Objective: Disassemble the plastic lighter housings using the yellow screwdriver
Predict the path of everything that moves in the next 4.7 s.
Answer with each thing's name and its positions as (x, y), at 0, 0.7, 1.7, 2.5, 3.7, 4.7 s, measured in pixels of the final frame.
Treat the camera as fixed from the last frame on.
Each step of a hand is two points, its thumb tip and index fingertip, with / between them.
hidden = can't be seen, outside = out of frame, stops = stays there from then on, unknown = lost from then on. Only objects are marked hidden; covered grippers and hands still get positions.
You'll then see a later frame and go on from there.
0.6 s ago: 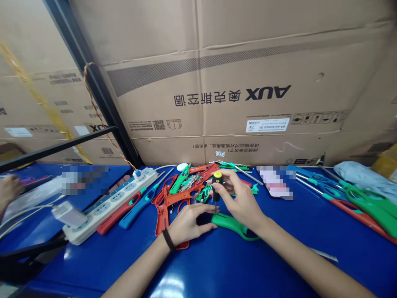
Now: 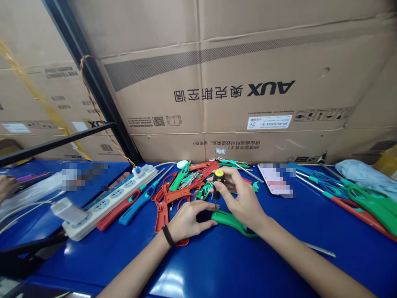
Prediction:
black screwdriver with yellow cap: (218, 184) (220, 184) (218, 190) (226, 191) (224, 190) (232, 187)
green long-neck lighter: (234, 223) (234, 222) (235, 223) (263, 223) (262, 222) (269, 224)
left hand: (217, 224)/(219, 210) (217, 224)/(220, 211) (216, 223)/(219, 211) (225, 217)/(227, 209) stops
right hand: (215, 185)/(216, 175) (217, 184)/(217, 175) (211, 190)/(218, 182) (216, 187)/(225, 180) (225, 181)/(217, 181) (227, 177)/(224, 179)

